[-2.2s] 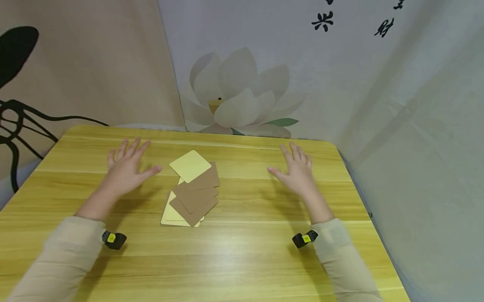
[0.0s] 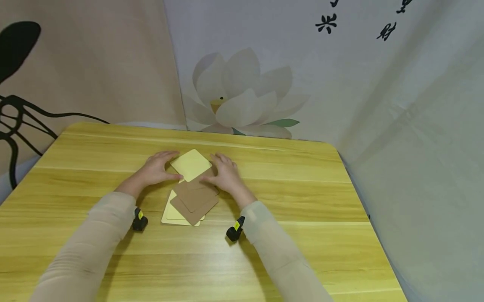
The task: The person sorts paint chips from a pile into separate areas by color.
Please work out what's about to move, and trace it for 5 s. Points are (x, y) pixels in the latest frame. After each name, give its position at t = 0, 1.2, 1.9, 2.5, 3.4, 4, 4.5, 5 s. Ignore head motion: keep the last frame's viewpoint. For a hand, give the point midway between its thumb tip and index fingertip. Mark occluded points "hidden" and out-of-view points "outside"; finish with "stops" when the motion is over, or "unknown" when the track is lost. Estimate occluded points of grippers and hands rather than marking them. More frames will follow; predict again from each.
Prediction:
yellow square paint chip: (191, 165) (192, 165) (193, 168) (194, 170) (200, 173) (210, 175) (220, 178) (233, 180)
left hand: (177, 164) (180, 166) (185, 170) (187, 172) (193, 174) (202, 176) (212, 178) (226, 179)
right hand: (201, 166) (194, 171) (195, 172) (196, 173) (202, 176) (214, 178) (224, 181) (236, 182)

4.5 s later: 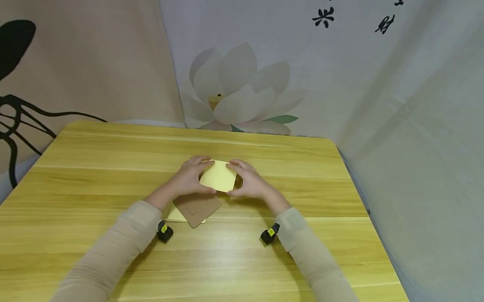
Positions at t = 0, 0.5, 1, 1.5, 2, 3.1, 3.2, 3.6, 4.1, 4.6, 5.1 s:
yellow square paint chip: (219, 175) (231, 177) (244, 180) (253, 178) stops
left hand: (211, 176) (224, 177) (237, 179) (246, 178) (247, 176) (246, 176) (245, 176) (235, 172) (217, 174) (201, 175) (193, 177)
right hand: (222, 178) (235, 179) (247, 181) (255, 180) (257, 177) (256, 175) (256, 174) (249, 173) (235, 173) (218, 175) (209, 176)

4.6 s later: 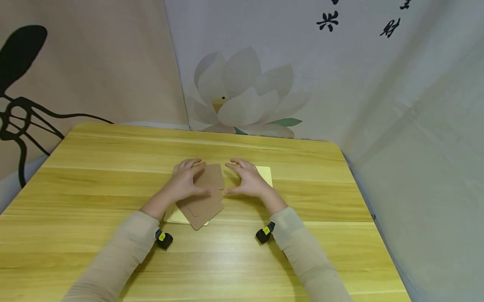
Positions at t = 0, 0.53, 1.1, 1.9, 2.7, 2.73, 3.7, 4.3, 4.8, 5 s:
brown square paint chip: (207, 178) (207, 178) (207, 179) (207, 179) (208, 181) (208, 181) (219, 187) (235, 194) (249, 203) (254, 206)
left hand: (204, 178) (197, 178) (194, 179) (195, 178) (196, 181) (196, 181) (208, 188) (223, 195) (237, 204) (242, 207)
right hand: (221, 177) (212, 178) (209, 178) unknown

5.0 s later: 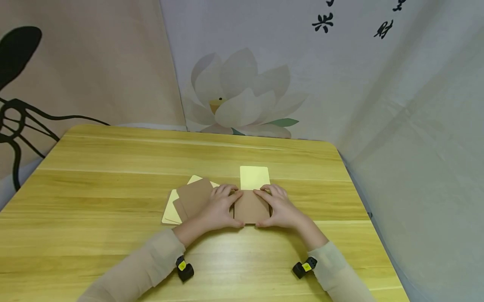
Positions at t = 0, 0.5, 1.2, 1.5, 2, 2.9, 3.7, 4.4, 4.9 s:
brown square paint chip: (252, 206) (258, 211) stops
brown square paint chip: (197, 197) (197, 197) (197, 197) (197, 197) (197, 197) (198, 199) (199, 197) (219, 200) (238, 203)
left hand: (240, 207) (247, 212) (246, 214) (238, 212) (212, 207) (189, 202) (188, 201) (206, 203) (225, 207)
right hand: (250, 207) (257, 211) (257, 213) (252, 210) (228, 202) (203, 196) (201, 195) (219, 198) (239, 204)

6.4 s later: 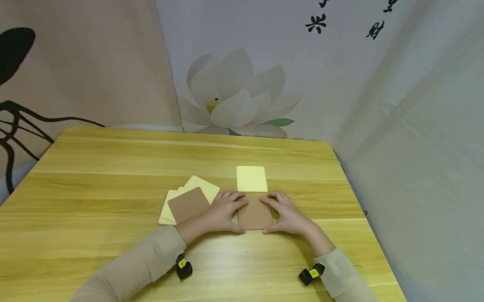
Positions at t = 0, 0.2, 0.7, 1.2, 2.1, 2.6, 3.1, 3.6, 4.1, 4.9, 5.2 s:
brown square paint chip: (190, 206) (190, 206) (190, 206) (190, 206) (190, 208) (192, 209) (192, 209) (196, 209) (212, 208) (242, 211) (249, 212)
left hand: (243, 215) (243, 216) (236, 214) (214, 211) (182, 214) (180, 214) (179, 214) (184, 214) (200, 213) (229, 216) (238, 216)
right hand: (257, 213) (256, 214) (252, 214) (233, 211) (200, 208) (194, 207) (193, 208) (198, 209) (214, 209) (243, 213) (250, 213)

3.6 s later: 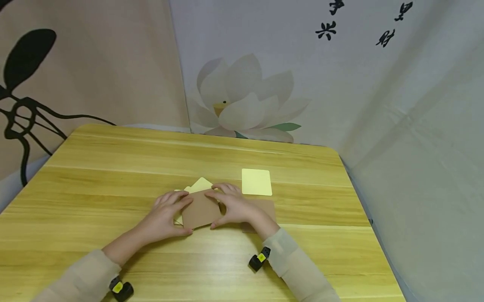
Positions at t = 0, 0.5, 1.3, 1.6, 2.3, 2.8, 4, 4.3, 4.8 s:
brown square paint chip: (201, 209) (216, 209) (246, 213) (253, 215) (259, 216) stops
left hand: (189, 214) (205, 214) (233, 217) (242, 218) (247, 218) (244, 218) (206, 205) (198, 198) (196, 195)
right hand: (203, 209) (218, 210) (247, 215) (254, 216) (260, 217) (258, 217) (227, 204) (218, 202) unknown

